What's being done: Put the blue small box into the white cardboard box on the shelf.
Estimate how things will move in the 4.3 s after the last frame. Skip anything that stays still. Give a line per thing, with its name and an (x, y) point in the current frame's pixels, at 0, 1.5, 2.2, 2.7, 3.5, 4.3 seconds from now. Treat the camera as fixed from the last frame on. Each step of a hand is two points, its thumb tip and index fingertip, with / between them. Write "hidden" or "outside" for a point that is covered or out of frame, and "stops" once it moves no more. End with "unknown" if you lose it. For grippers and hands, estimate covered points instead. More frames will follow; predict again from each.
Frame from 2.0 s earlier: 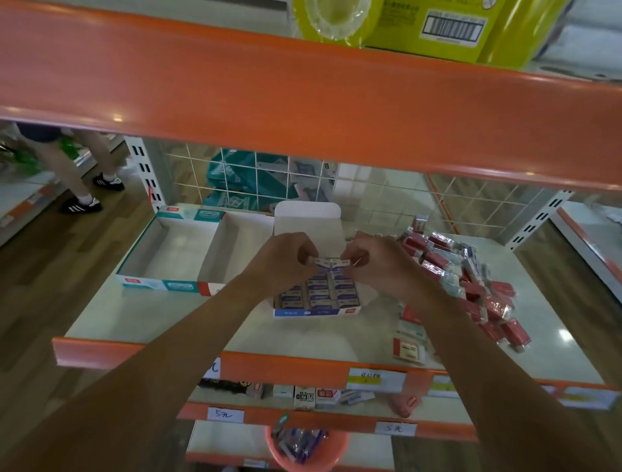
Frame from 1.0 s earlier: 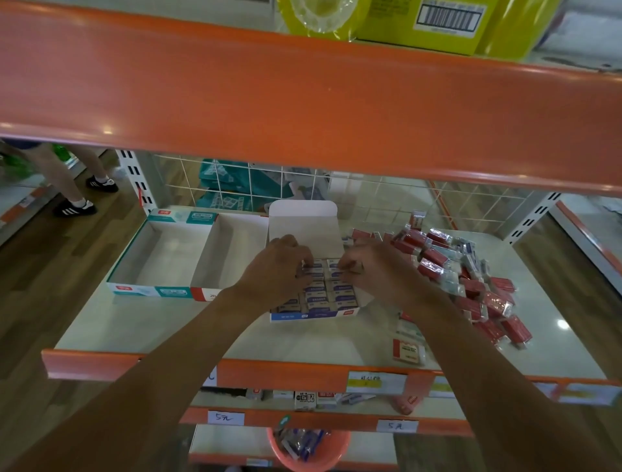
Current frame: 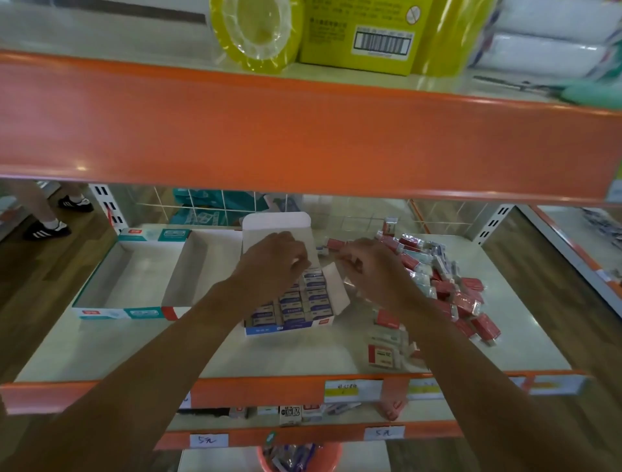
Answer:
small blue and white box: hidden hidden (296, 247) (288, 280) (274, 296) (261, 298)
small blue and white box: hidden (370, 236) (335, 244) (305, 278) (296, 294) (289, 295)
left hand: (309, 257)/(305, 255) (341, 239)/(338, 241) (310, 261)/(303, 248) (282, 274)/(278, 274) (279, 292)/(272, 279) (271, 291)/(261, 283)
right hand: (341, 261)/(336, 260) (379, 226)/(377, 225) (330, 254)/(331, 241) (307, 282)/(315, 274) (298, 295)/(298, 289) (284, 298)/(278, 293)

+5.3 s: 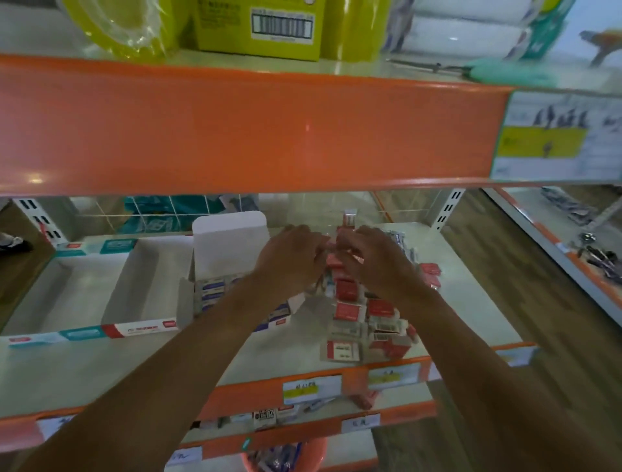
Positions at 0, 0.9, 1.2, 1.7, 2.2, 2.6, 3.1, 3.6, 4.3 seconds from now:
small blue and white box: hidden hidden hidden hidden (344, 233) (269, 237) (252, 288) (247, 298) (236, 306)
small blue and white box: hidden (405, 250) (406, 256) (400, 250) (362, 230) (300, 245) (269, 284) (269, 294) (271, 298)
left hand: (324, 245)/(320, 249) (394, 251)/(408, 239) (397, 254)/(410, 251) (389, 259)/(397, 249) (341, 241)/(344, 234) (284, 256)/(283, 236) (254, 288)/(252, 284) (246, 287)/(250, 287) (235, 298)/(233, 296)
right hand: (334, 251)/(336, 246) (410, 253)/(406, 247) (413, 249)/(396, 237) (399, 241)/(400, 241) (371, 230)/(361, 224) (308, 236)/(305, 233) (275, 280)/(278, 278) (273, 289)/(274, 287) (270, 293)/(272, 287)

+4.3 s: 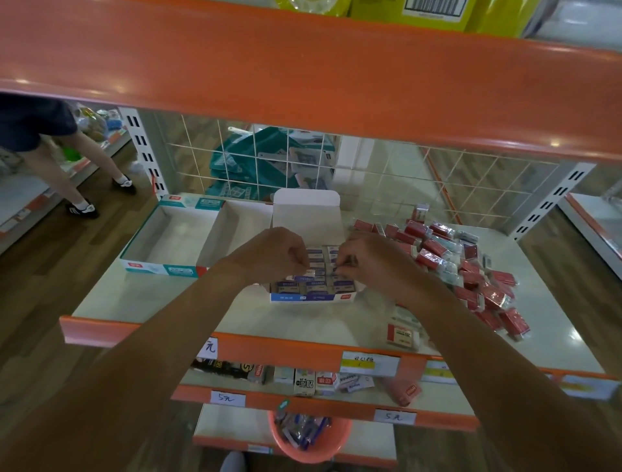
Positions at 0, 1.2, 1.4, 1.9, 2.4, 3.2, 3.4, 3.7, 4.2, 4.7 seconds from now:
small blue and white box: hidden hidden hidden hidden hidden hidden hidden hidden (482, 231) (419, 215)
small blue and white box: hidden hidden hidden hidden hidden hidden hidden (497, 249) (499, 240) (445, 227)
left hand: (307, 266)/(306, 264) (325, 247)/(323, 245) (345, 236)/(343, 235) (383, 223)/(384, 227) (417, 223)/(417, 226) (472, 229)/(472, 234) (478, 239)/(476, 236) (468, 246)/(471, 240) (475, 229)/(471, 227) (427, 225)/(425, 217)
right hand: (337, 269)/(338, 264) (342, 264)/(340, 251) (369, 250)/(367, 237) (432, 232)/(425, 225) (494, 248)/(473, 232) (484, 243)/(482, 242) (493, 246)/(491, 241) (502, 250)/(496, 244) (514, 245)/(501, 233) (457, 226)/(448, 213)

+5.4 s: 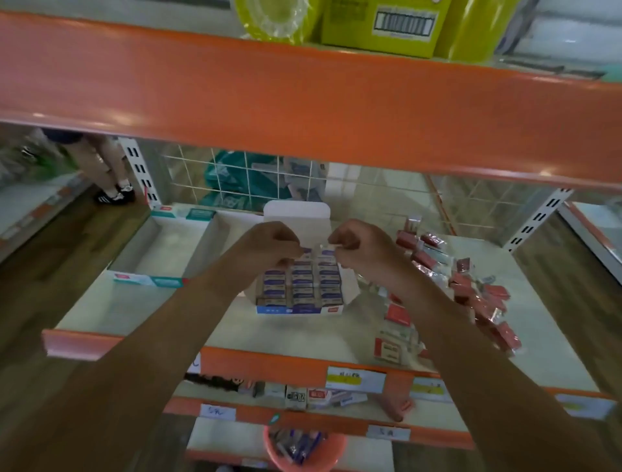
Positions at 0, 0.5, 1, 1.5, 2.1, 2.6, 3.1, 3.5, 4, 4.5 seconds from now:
small blue and white box: (300, 252) (301, 275) (310, 296) (306, 291) (302, 292) (302, 290) (303, 288) (303, 286) hidden hidden
small blue and white box: (328, 249) (325, 286) (331, 296) (330, 294) (328, 293) (327, 291) (327, 289) (328, 288) hidden hidden
left hand: (300, 249)/(298, 248) (303, 273)/(302, 258) (317, 297)/(298, 290) (308, 288)/(295, 288) (307, 289)/(304, 286) (305, 289)/(308, 279) (306, 286)/(307, 280) (303, 285)/(303, 273) (365, 256)/(360, 250) (463, 254)/(460, 254)
right hand: (333, 253)/(329, 243) (327, 280)/(328, 278) (331, 287)/(328, 282) (329, 295)/(327, 287) (331, 296)/(331, 291) (331, 296)/(329, 289) (329, 294)/(330, 289) (325, 290)/(322, 276) (374, 259)/(375, 252) (485, 266)/(476, 264)

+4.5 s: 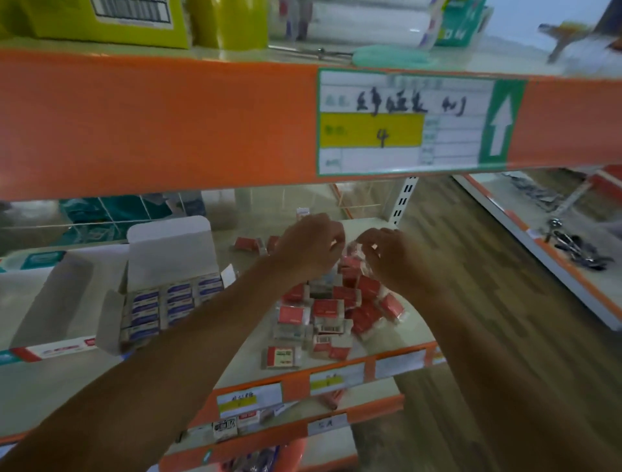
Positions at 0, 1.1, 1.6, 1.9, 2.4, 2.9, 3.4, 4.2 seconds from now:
small blue and white box: hidden hidden hidden hidden (360, 214) (291, 224) (194, 255) (155, 326)
small blue and white box: hidden (378, 248) (380, 250) (380, 250) (376, 225) (314, 222) (222, 260) (185, 325)
left hand: (340, 240)/(340, 240) (378, 250)/(364, 234) (368, 249)/(366, 239) (368, 247)/(356, 238) (363, 220)/(357, 224) (301, 227)/(295, 223) (208, 256)/(199, 249) (152, 329)/(150, 321)
right hand: (366, 246)/(359, 245) (384, 243)/(381, 244) (389, 248)/(391, 252) (389, 248)/(390, 251) (382, 226)/(367, 209) (313, 233)/(309, 219) (230, 250)/(236, 249) (188, 315)/(190, 313)

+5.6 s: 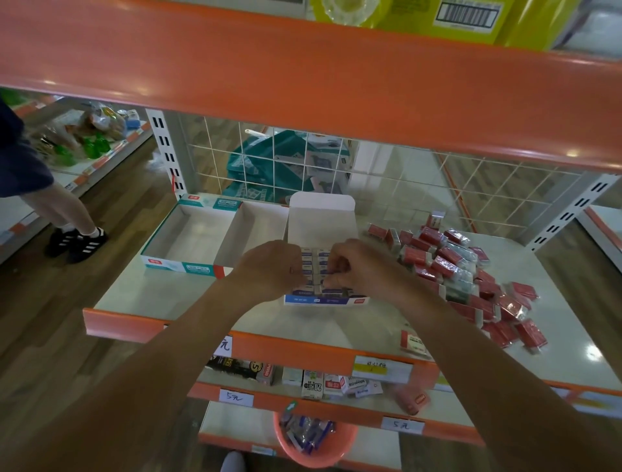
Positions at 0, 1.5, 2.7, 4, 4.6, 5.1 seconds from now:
small blue and white box: hidden hidden (412, 235) (307, 282) (308, 279) hidden
small blue and white box: hidden hidden (425, 242) (357, 291) (357, 289) hidden
left hand: (311, 275)/(301, 269) (479, 250)/(471, 244) (419, 238)/(420, 230) (321, 280)/(318, 272) (323, 278)/(323, 262) (324, 281)/(338, 257)
right hand: (322, 282)/(331, 270) (491, 258)/(488, 257) (430, 238)/(424, 246) (363, 291)/(357, 284) (361, 289)/(358, 262) (358, 278)/(349, 256)

